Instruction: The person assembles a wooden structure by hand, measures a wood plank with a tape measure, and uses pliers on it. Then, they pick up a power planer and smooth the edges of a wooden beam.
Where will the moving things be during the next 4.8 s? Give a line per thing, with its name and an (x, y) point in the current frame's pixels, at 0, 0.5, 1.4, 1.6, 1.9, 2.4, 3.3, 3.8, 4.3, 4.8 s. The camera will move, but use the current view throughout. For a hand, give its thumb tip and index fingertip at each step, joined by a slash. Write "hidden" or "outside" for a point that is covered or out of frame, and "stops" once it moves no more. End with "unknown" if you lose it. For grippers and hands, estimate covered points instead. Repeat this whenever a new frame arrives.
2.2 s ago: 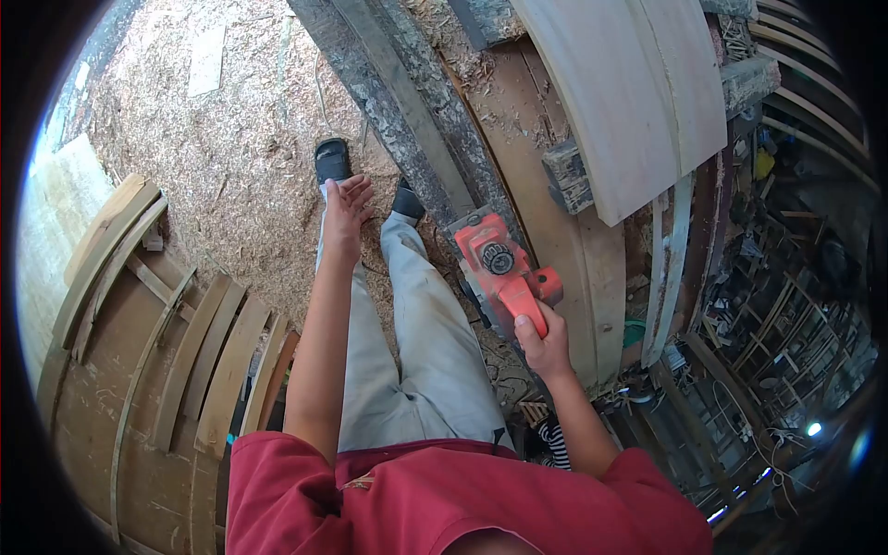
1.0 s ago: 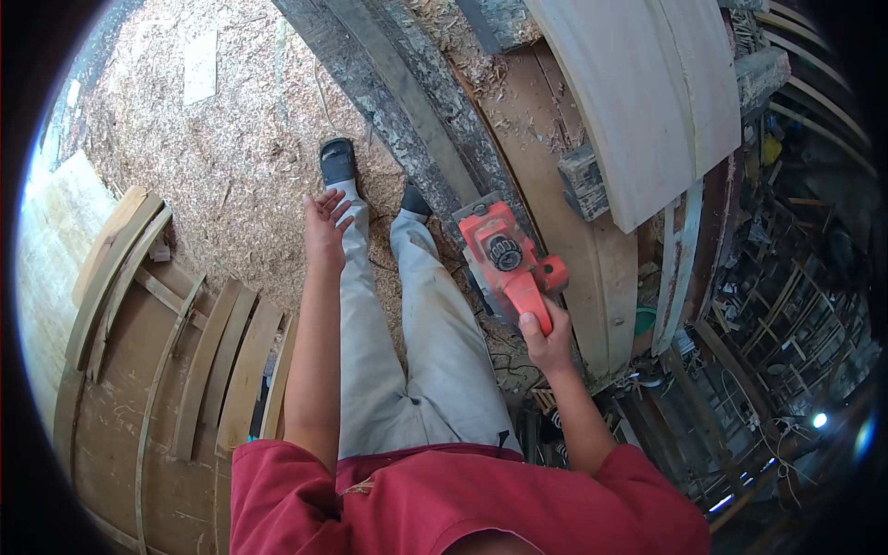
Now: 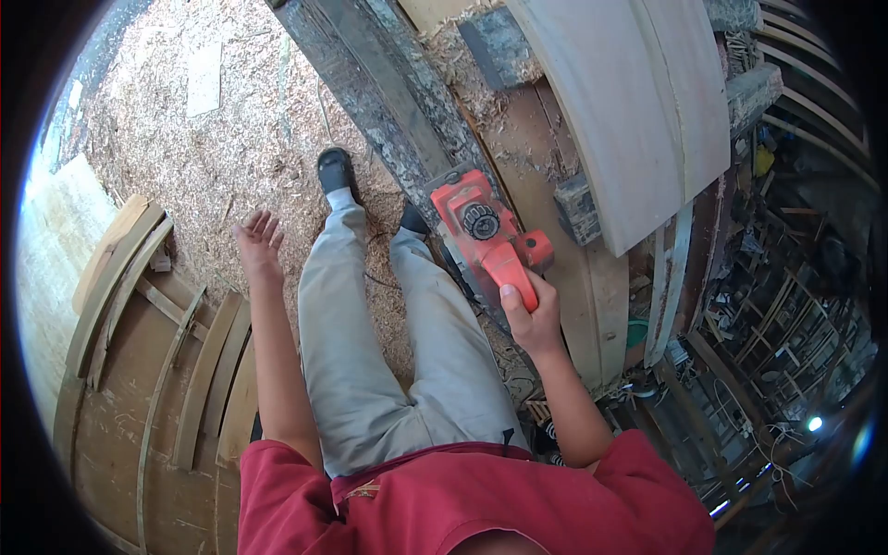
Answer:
orange electric power planer: (486, 236) (451, 163) (373, 32) (354, 5) outside outside (547, 221) (575, 273) (568, 272) (561, 269)
long narrow wooden strip: (404, 105) (404, 105) (404, 105) (404, 105) (404, 105) (404, 105) (404, 105) (363, 144) (368, 143) (397, 142)
left hand: (234, 224)/(259, 211) (219, 169)/(246, 164) (183, 133)/(210, 133) (183, 135)/(210, 134) (184, 129)/(210, 127) (177, 131)/(205, 130) (365, 93)/(339, 99) (408, 93)/(373, 111) (390, 98)/(372, 110) (420, 113)/(383, 141)
right hand: (505, 286)/(502, 278) (473, 218)/(471, 217) (386, 55)/(391, 75) (367, 21)/(372, 42) outside/(340, 6) outside (592, 289)/(551, 284) (600, 328)/(575, 326) (598, 325)/(572, 321) (593, 320)/(565, 317)

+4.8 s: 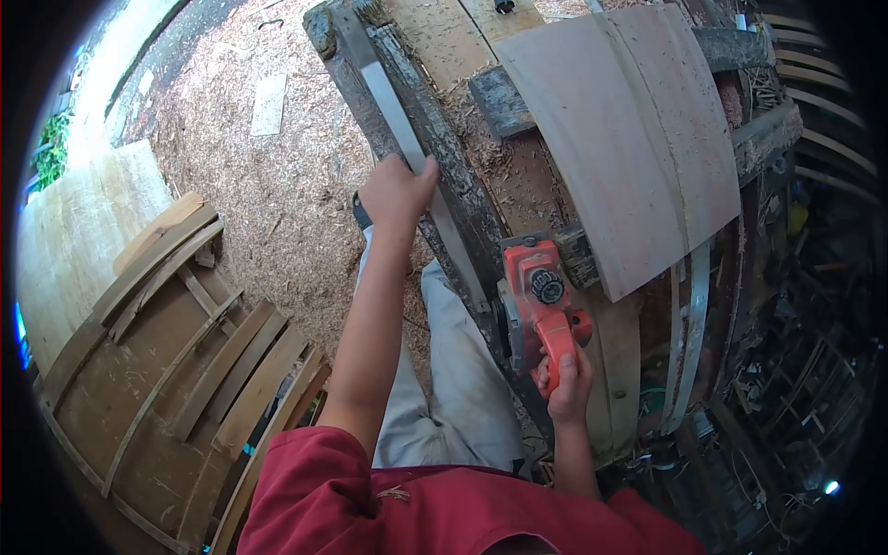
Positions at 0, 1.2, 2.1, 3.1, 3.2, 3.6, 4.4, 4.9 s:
orange electric power planer: (541, 301) (529, 295) (454, 252) (373, 161) (372, 156) (356, 126) (315, 76) (298, 63)
long narrow wooden strip: (429, 187) (415, 197) (428, 201) (429, 223) (431, 225) (443, 225) (449, 217) (445, 203)
left hand: (431, 158)/(402, 179) (426, 199)/(409, 210) (447, 297)/(430, 269) (460, 299)/(444, 265) (461, 299)/(445, 263) (464, 302)/(443, 266) (463, 304)/(433, 261) (462, 304)/(435, 260)
right hand: (567, 351)/(545, 349) (560, 338)/(537, 340) (493, 280)/(479, 297) (396, 180)/(398, 206) (393, 177)/(395, 203) (372, 144)/(376, 167) (325, 78)/(334, 104) (311, 56)/(316, 84)

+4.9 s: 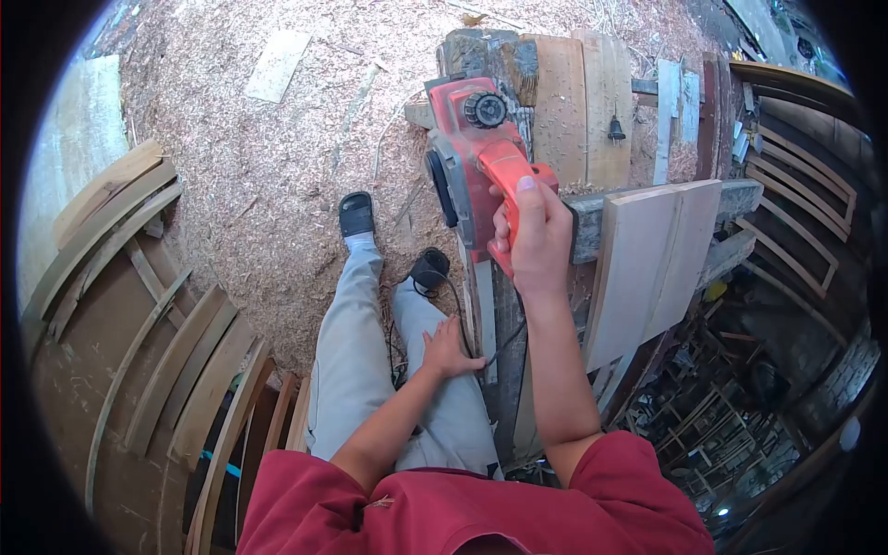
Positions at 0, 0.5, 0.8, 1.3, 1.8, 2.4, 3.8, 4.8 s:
orange electric power planer: (484, 153) (572, 257) (570, 289) (521, 286) (505, 256) (500, 198) (507, 268) (504, 275)
long narrow wooden strip: (483, 275) (477, 245) (483, 271) (480, 310) (489, 333) (486, 303) (482, 300) (482, 308)
left hand: (482, 365)/(453, 316) (492, 241)/(447, 192) (501, 282)/(455, 241) (487, 351)/(462, 296) (488, 352)/(473, 297) (489, 353)/(465, 296) stops
right hand: (524, 179)/(495, 195) (614, 294)/(582, 285) (600, 324)/(574, 320) (555, 322)/(527, 318) (532, 296)/(509, 291) (535, 232)/(510, 244) (543, 308)/(518, 312) (537, 312)/(515, 321)

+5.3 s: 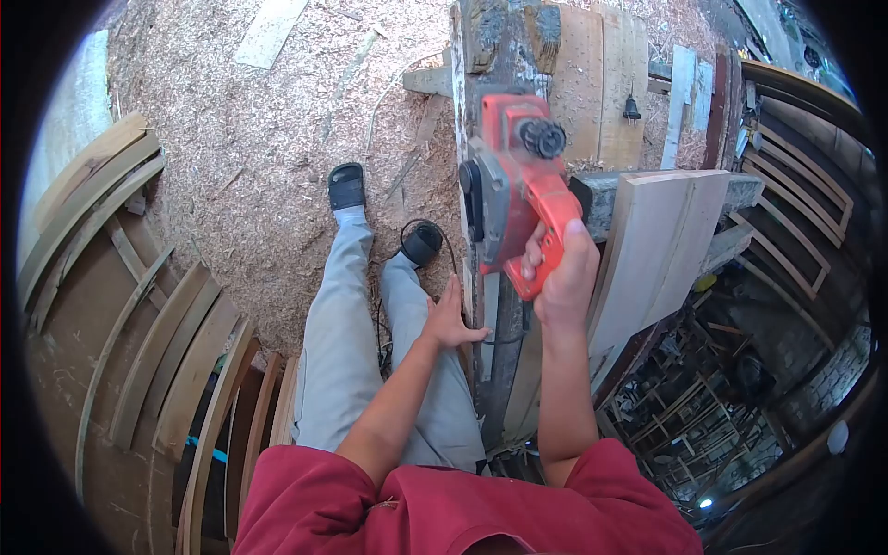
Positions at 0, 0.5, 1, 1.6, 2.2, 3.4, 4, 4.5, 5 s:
orange electric power planer: (524, 180) (513, 276) (510, 198) (549, 234) (518, 232) (509, 235) (532, 251) (515, 208) (579, 312)
long narrow wooden strip: (490, 284) (487, 291) (488, 301) (485, 275) (485, 320) (485, 327) (489, 325) (489, 311) (484, 280)
left hand: (487, 336)/(452, 275) (481, 349)/(452, 285) (487, 345)/(449, 282) (491, 318)/(449, 252) (490, 322)/(443, 264) (490, 329)/(447, 272) (490, 327)/(444, 270) (494, 328)/(449, 271) (496, 320)/(466, 299)
right hand: (576, 215)/(540, 229) (544, 323)/(519, 319) (545, 245)/(519, 248) (595, 282)/(556, 271) (549, 276)/(525, 281) (541, 278)/(515, 277) (569, 295)/(538, 293) (557, 249)/(526, 248) (614, 349)/(582, 338)

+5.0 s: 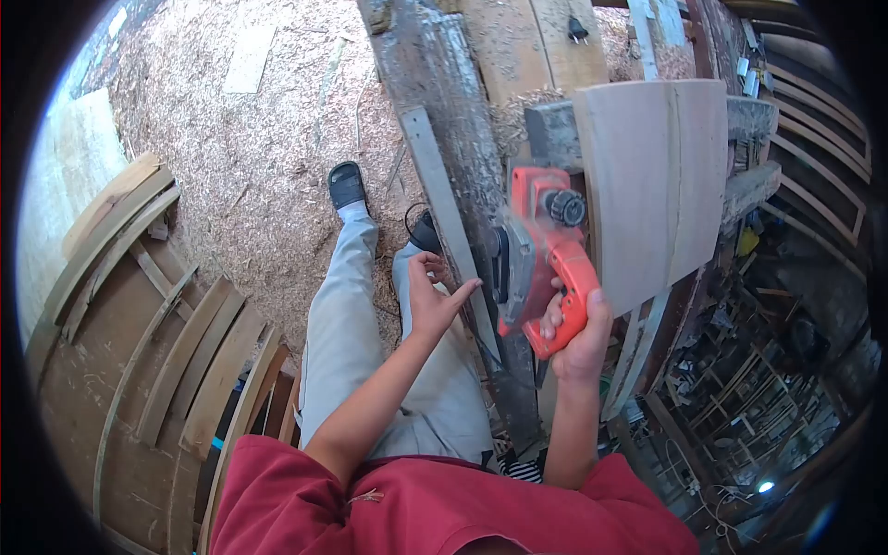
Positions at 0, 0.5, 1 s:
orange electric power planer: (545, 247) (563, 307) (548, 309)
long narrow wooden strip: (455, 239) (448, 259) (440, 245)
left hand: (476, 281)/(439, 262) (464, 273)/(448, 262) (441, 248)/(431, 227)
right hand: (598, 288)/(559, 280) (591, 338)/(566, 333) (581, 334)/(554, 331)

